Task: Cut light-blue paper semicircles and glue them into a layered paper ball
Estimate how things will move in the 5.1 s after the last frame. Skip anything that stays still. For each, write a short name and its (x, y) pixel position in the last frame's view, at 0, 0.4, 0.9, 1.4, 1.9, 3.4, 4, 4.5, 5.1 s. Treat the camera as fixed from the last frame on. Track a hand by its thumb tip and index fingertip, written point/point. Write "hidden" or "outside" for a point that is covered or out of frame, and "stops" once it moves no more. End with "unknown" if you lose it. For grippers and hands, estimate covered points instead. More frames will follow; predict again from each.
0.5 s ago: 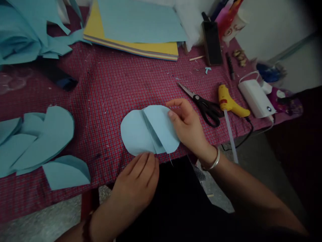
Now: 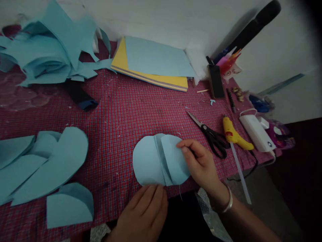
folded light-blue paper semicircle: (176, 158) (171, 158) (169, 158) (174, 156) (169, 158) (168, 156) stops
left hand: (163, 210)/(169, 198) (160, 203)/(166, 196) (162, 204)/(167, 195) (162, 204)/(167, 195) (160, 204)/(167, 196) (162, 209)/(171, 197) (170, 198)/(169, 181) stops
right hand: (184, 148)/(177, 148) (178, 146)/(172, 147) (176, 145)/(170, 145) (181, 141)/(175, 142) (176, 143)/(169, 144) (175, 145)/(168, 145) (174, 145)/(167, 145) (173, 144)/(169, 143) (172, 144)/(169, 145)

